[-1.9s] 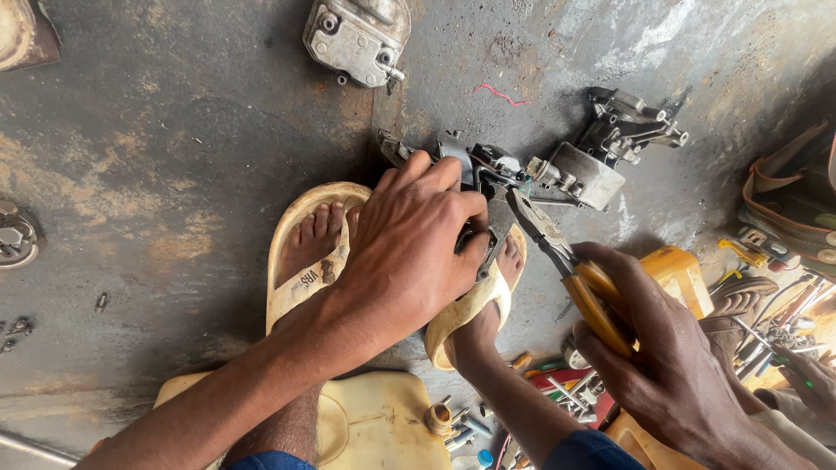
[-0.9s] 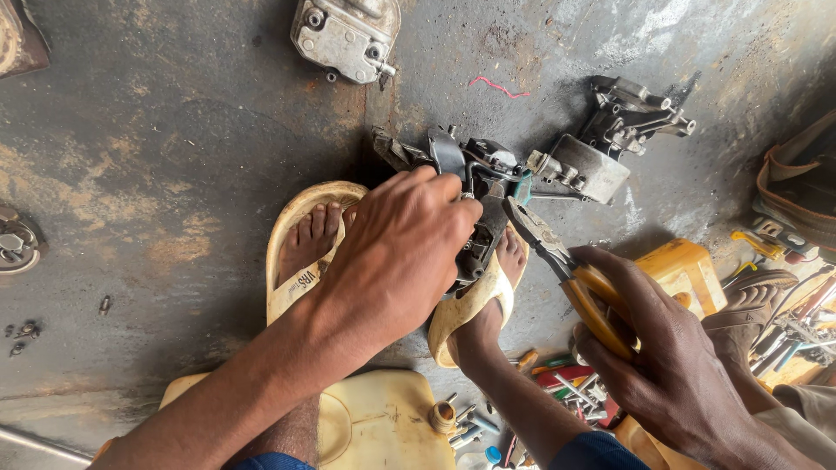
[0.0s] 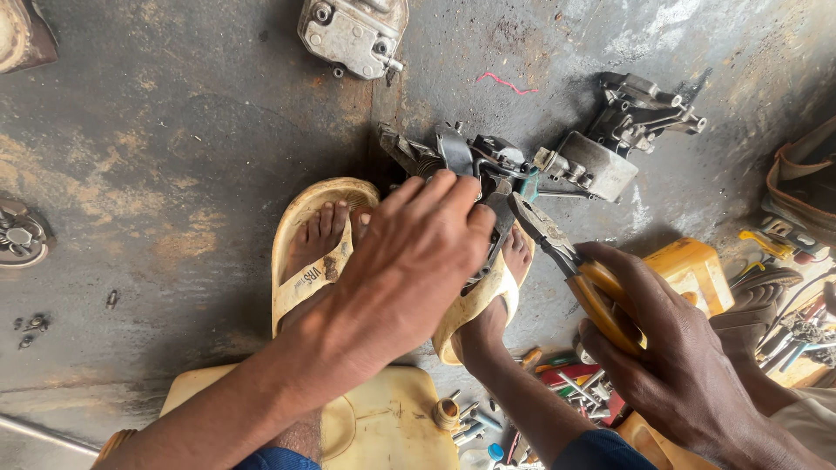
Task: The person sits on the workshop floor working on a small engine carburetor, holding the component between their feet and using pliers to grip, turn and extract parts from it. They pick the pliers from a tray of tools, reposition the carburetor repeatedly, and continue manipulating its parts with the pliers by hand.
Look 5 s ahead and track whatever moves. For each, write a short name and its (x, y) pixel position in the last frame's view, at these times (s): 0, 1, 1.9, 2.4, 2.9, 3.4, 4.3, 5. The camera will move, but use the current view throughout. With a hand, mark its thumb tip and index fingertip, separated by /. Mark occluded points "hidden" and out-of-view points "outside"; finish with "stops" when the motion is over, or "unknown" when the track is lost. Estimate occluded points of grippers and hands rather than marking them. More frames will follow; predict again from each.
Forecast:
yellow-handled pliers: (575, 269) (571, 269) (567, 269) (563, 272) (546, 281) (576, 286) (582, 283) (544, 283)
left hand: (455, 224)/(473, 207) (448, 259)/(464, 243) (445, 248)/(458, 237) (427, 249)/(464, 228) (444, 248)/(471, 211) (451, 249)/(461, 202) (441, 246)/(467, 194) (442, 245)/(458, 193)
right hand: (586, 331)/(588, 250) (583, 330)/(582, 248) (580, 333)/(578, 250) (574, 335)/(570, 250) (569, 342)/(562, 262) (574, 346)/(582, 259) (584, 340)/(591, 250) (575, 346)/(559, 263)

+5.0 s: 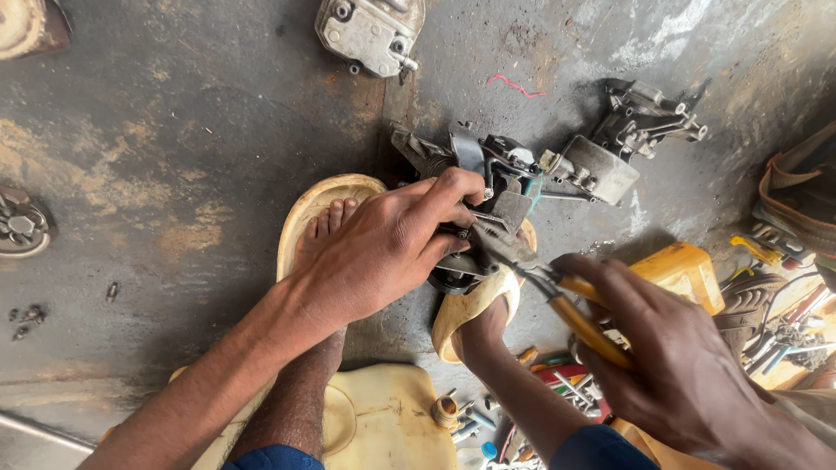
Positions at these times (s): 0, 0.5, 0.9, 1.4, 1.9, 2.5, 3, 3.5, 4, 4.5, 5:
yellow-handled pliers: (554, 286) (612, 286) (643, 293) (622, 296) (604, 297) (585, 292) (583, 292) (582, 292) (542, 292) (533, 293) (540, 293)
left hand: (458, 246)/(476, 196) (453, 245)/(474, 236) (454, 242)/(466, 239) (446, 246)/(477, 232) (445, 250)/(479, 234) (434, 243)/(466, 236) (445, 239)/(467, 233) (462, 246)/(470, 228) (455, 263)/(466, 228) (453, 254)/(470, 221) (461, 255)/(474, 227)
right hand: (583, 347)/(570, 266) (623, 346)/(628, 257) (618, 356)/(638, 283) (604, 358)/(620, 291) (588, 356)/(606, 294) (568, 345)/(583, 280) (563, 343)/(582, 276) (565, 344)/(581, 276) (551, 346)/(550, 280) (547, 348)/(543, 278) (550, 348)/(552, 277)

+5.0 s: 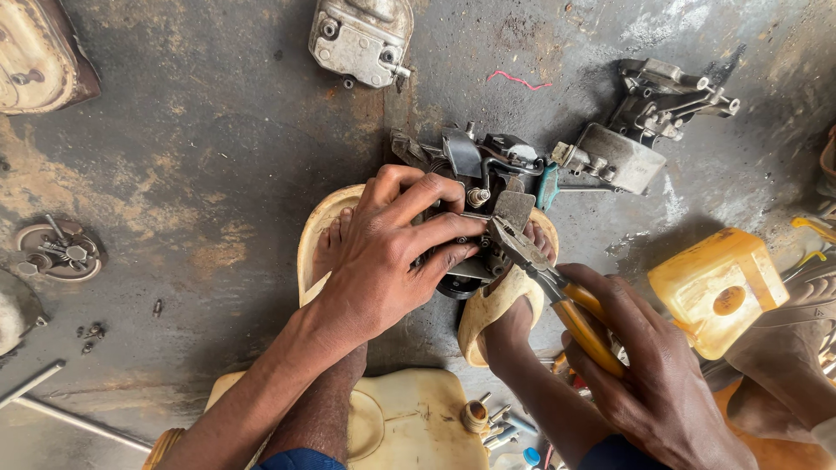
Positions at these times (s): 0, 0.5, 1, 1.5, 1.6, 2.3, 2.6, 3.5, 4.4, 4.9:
yellow-handled pliers: (559, 291) (562, 288) (568, 287) (571, 287) (571, 288) (583, 294) (622, 298) (656, 295) (566, 289) (577, 283)
right hand: (574, 349)/(571, 273) (574, 341)/(573, 268) (576, 337)/(577, 267) (576, 338)/(577, 267) (576, 336)/(577, 267) (589, 347)/(591, 272) (595, 345)/(618, 271) (612, 337)/(651, 269) (585, 343)/(586, 276) (581, 334)/(590, 267)

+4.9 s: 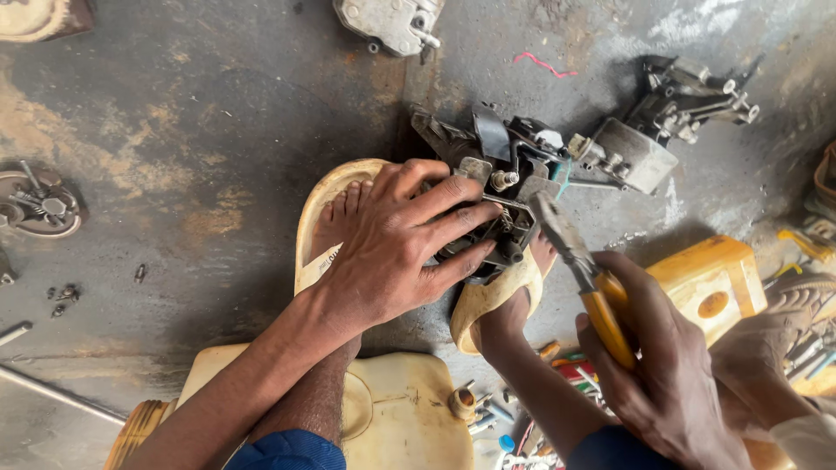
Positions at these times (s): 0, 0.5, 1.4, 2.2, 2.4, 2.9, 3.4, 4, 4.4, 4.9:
yellow-handled pliers: (590, 281) (611, 273) (605, 279) (601, 279) (598, 276) (592, 277) (585, 298) (645, 320) (597, 336) (560, 292)
dark metal carburetor assembly: (498, 193) (496, 191) (488, 192) (498, 187) (496, 186) (496, 186) (496, 186) (475, 187) (512, 206) (532, 174)
thin metal pin: hidden hidden hidden (489, 188) (466, 209) (461, 209) (507, 187) (559, 162) (592, 146) (640, 99)
left hand: (484, 251)/(492, 210) (491, 240)/(494, 221) (450, 200)/(473, 192) (484, 204)/(467, 192) (483, 185)/(478, 176) (483, 230)/(490, 192) (470, 233)/(475, 213) (531, 209)/(537, 219) (573, 162)/(565, 159) (620, 118)/(625, 98)
right hand: (591, 331)/(605, 266) (597, 319)/(621, 257) (592, 325)/(612, 266) (592, 325)/(612, 264) (589, 324)/(608, 265) (585, 322)/(602, 263) (583, 363)/(580, 292) (629, 380)/(624, 304) (591, 383)/(591, 311) (573, 335)/(565, 278)

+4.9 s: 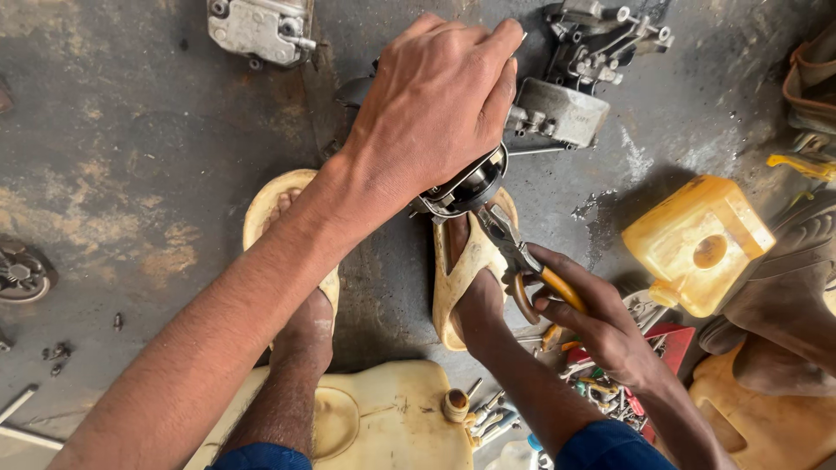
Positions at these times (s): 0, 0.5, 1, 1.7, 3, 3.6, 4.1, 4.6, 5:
yellow-handled pliers: (525, 266) (535, 253) (547, 250) (533, 253) (505, 283) (511, 265) (498, 260) (490, 264) (525, 302)
dark metal carburetor assembly: (447, 146) (456, 139) (458, 141) (459, 146) (432, 162) (428, 153) (426, 149) (427, 150) (414, 134)
thin metal pin: (522, 38) hidden hidden hidden (510, 84) hidden hidden hidden hidden
left hand: (508, 63)/(509, 41) (519, 60)/(515, 45) (534, 68)/(533, 37) (535, 81)/(525, 73) (500, 85)/(488, 89) (496, 91)/(497, 73) (492, 90)/(493, 78) (490, 89)/(483, 87) (481, 51)/(462, 76)
right hand: (545, 310)/(529, 250) (555, 295)/(542, 236) (556, 286)/(541, 232) (515, 281)/(535, 273) (495, 303)/(496, 266) (498, 287)/(509, 277) (465, 308)/(489, 293) (455, 305)/(465, 279) (487, 328)/(493, 302)

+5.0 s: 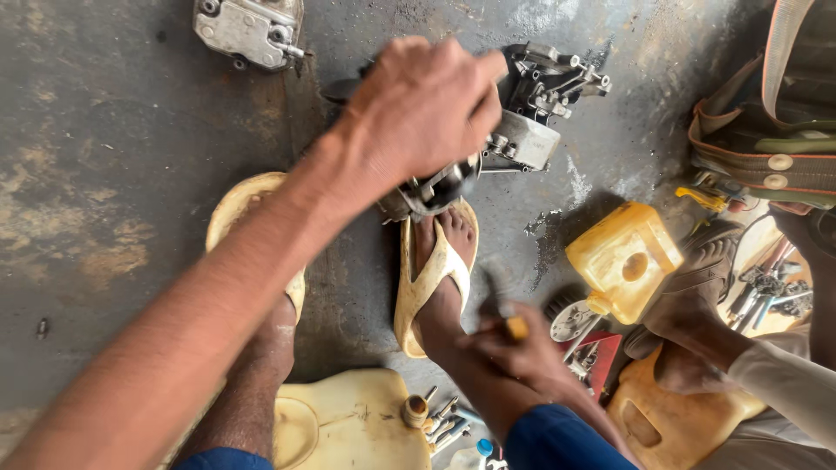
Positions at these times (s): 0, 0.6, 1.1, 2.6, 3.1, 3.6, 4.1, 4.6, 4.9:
yellow-handled pliers: (506, 307) (477, 271) (493, 254) (487, 252) (532, 303) (457, 255) (464, 250) (463, 249) (441, 240)
dark metal carburetor assembly: (421, 150) (417, 155) (421, 148) (425, 149) (412, 138) (412, 150) (404, 145) stops
thin metal pin: hidden (489, 81) hidden hidden (488, 64) (484, 87) (479, 83) (473, 84) (469, 84)
left hand: (490, 86)/(470, 104) (474, 97)/(469, 96) (483, 96)/(482, 83) (497, 93)/(494, 89) (485, 73)/(473, 85) (469, 95)/(455, 100) (464, 95)/(452, 97) (465, 95)/(459, 95) (465, 91)/(446, 92)
right hand: (471, 331)/(476, 306) (477, 295)/(478, 267) (489, 276)/(497, 243) (471, 277)/(489, 274) (501, 317)/(519, 316) (454, 272)/(449, 244) (457, 268)/(458, 233) (438, 278)/(453, 242) (428, 275)/(435, 256)

